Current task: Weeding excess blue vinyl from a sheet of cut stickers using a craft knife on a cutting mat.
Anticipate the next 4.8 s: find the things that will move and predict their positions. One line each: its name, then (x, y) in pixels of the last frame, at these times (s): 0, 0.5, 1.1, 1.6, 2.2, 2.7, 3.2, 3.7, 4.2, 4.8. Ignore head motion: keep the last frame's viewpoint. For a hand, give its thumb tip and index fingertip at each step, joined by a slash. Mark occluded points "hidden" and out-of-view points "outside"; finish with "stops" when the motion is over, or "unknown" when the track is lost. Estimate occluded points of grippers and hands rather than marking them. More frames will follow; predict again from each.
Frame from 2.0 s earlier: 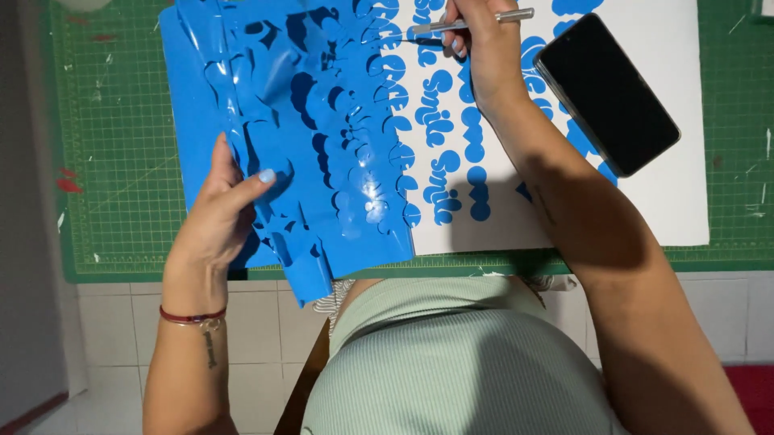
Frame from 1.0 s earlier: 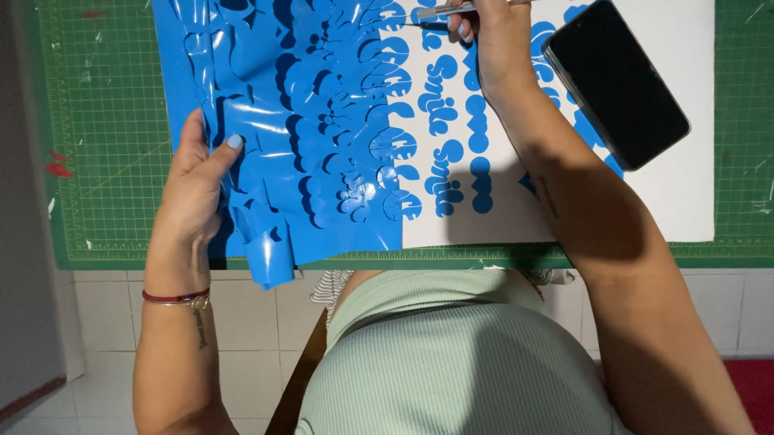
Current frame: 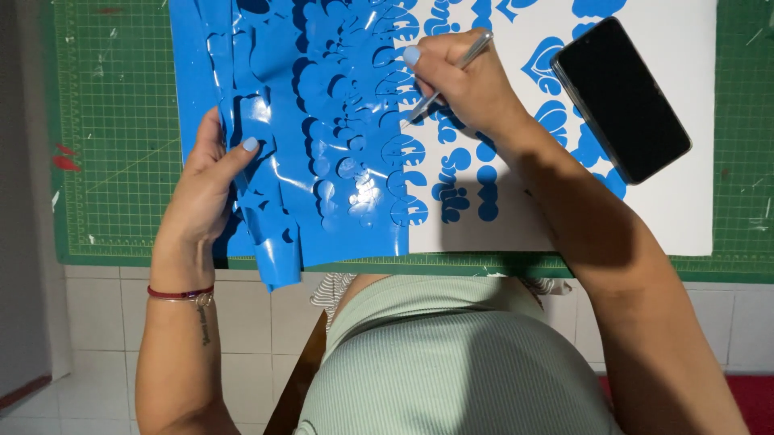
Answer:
silver craft knife: (449, 79) (441, 90) (442, 88) (444, 88) (450, 82) (444, 86) (443, 87) (459, 61) (459, 161) (431, 194)
left hand: (251, 142)/(242, 97) (256, 152)/(247, 95) (260, 160)/(251, 96) (259, 160)/(251, 97) (257, 160)/(248, 95) (258, 161)/(250, 96) (259, 162)/(253, 96) (260, 163)/(253, 95) (261, 164)/(248, 96) (267, 171)/(246, 94)
right hand: (406, 53)/(426, 98) (400, 62)/(424, 106) (403, 60)/(427, 104) (404, 57)/(427, 104) (409, 52)/(430, 99) (405, 58)/(430, 103) (404, 60)/(428, 104) (430, 31)/(423, 78) (438, 157)/(433, 149) (415, 194)/(415, 182)

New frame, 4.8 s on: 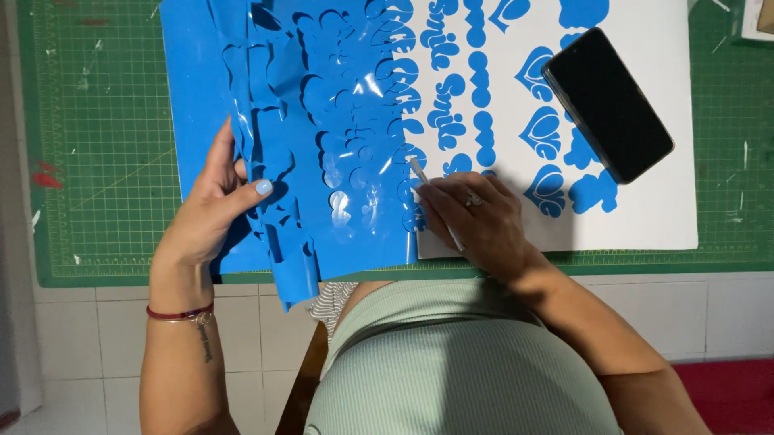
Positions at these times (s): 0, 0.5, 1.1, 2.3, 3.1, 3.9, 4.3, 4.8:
left hand: (269, 182)/(244, 105) (270, 184)/(247, 104) (272, 186)/(250, 105) (266, 182)/(242, 101) (270, 182)/(253, 108) (270, 185)/(260, 113) (261, 178)/(252, 110) (257, 175)/(250, 115)
right hand: (418, 200)/(419, 188) (418, 197)/(422, 187) (426, 194)/(426, 184) (423, 198)/(423, 187) (425, 203)/(423, 196) (430, 193)/(429, 187) (437, 189)/(436, 184) (432, 192)/(430, 189)

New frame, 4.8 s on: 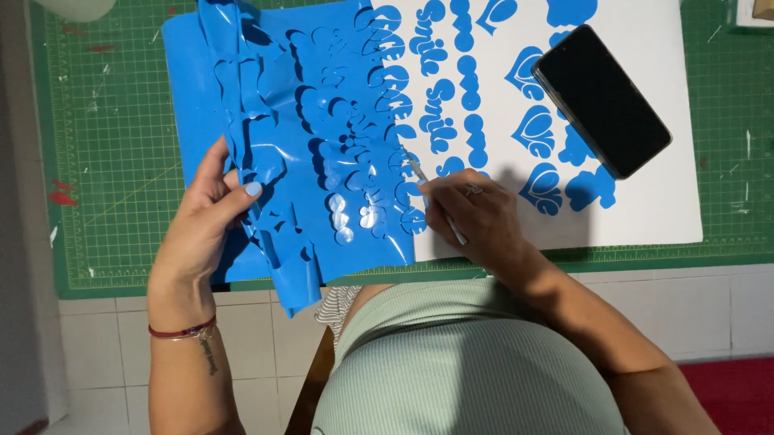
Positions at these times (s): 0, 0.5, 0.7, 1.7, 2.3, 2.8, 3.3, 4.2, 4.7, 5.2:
silver craft knife: (435, 199) (431, 202) (430, 202) (427, 203) (437, 200) (434, 203) (435, 202) (435, 196) (456, 197) (476, 198)
left hand: (256, 186)/(248, 129) (252, 185)/(243, 127) (249, 184)/(237, 127) (246, 181)/(229, 132) (266, 193)/(255, 161) (250, 184)/(242, 160) (247, 182)/(242, 159) (249, 188)/(245, 160) (244, 182)/(240, 153) (242, 181)/(238, 152)
right hand: (428, 196)/(425, 193) (428, 198)/(426, 198) (429, 197)/(425, 200) (420, 211)/(419, 200) (423, 201)/(427, 196) (424, 202)/(427, 202) (426, 204)/(428, 201) (428, 200)/(430, 199) (446, 191)/(444, 195) (475, 175)/(471, 197)

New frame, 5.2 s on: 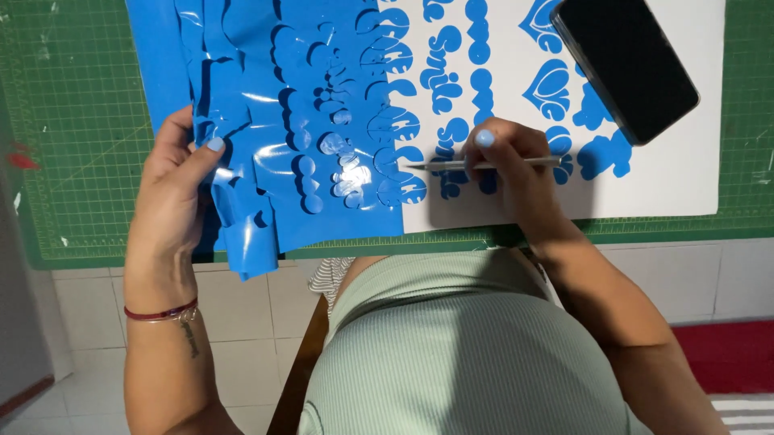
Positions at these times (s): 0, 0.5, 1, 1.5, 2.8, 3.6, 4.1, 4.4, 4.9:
silver craft knife: (481, 164) (478, 166) (464, 185) (450, 216) (475, 202) (455, 197) (454, 146) (424, 173) (433, 173)
left hand: (218, 142)/(213, 108) (212, 137)/(212, 106) (215, 141)/(213, 105) (218, 144)/(215, 106) (210, 142)/(210, 105) (209, 137)/(206, 101) (202, 135)/(200, 101) stops
right hand: (481, 138)/(476, 164) (478, 133)/(482, 171) (450, 171)/(449, 186) (428, 206)/(446, 217) (469, 181)/(479, 205) (438, 185)/(441, 192) (442, 163)/(432, 152) (413, 183)/(410, 183) (419, 185)/(413, 181)

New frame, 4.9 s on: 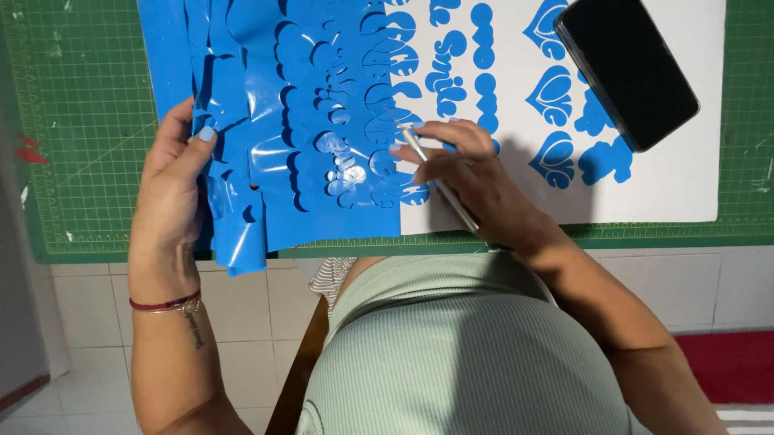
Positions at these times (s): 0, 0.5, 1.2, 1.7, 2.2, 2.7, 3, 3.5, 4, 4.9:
silver craft knife: (437, 175) (432, 156) (435, 144) (434, 145) (437, 144) (449, 155) (448, 81) outside stops
blue excess vinyl sheet: (284, 104) (280, 100) (271, 94) (278, 98) (274, 96) (281, 100) (280, 98) (271, 93) (262, 100) (257, 106)
left hand: (208, 130)/(209, 98) (200, 119)/(200, 86) (188, 116)/(199, 99) (193, 115)/(189, 70) (193, 76)/(201, 66) (203, 77)/(198, 60) (201, 67)/(203, 39) (184, 34)/(201, 30) (171, 56)/(183, 52) (156, 78)/(172, 62)
right hand: (422, 187)/(417, 182) (418, 176)/(416, 160) (417, 174)/(417, 146) (416, 175)/(417, 149) (417, 177)/(417, 148) (425, 196)/(420, 156) (417, 129)/(417, 77) (410, 27)/(399, 8) stops

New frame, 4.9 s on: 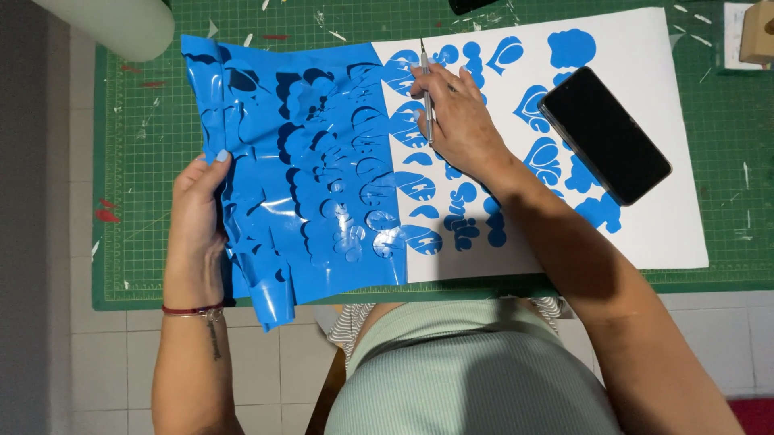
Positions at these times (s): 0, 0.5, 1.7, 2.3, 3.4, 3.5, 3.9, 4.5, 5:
silver craft knife: (427, 93) (443, 82) (435, 38) stops
right hand: (422, 113)/(415, 99) (430, 98)/(424, 77) (429, 23)/(420, 39) (425, 28)/(415, 38) (430, 23)/(418, 39) (427, 27)/(416, 42) (425, 28)/(415, 42) (420, 32)/(412, 49) (432, 23)/(421, 45)

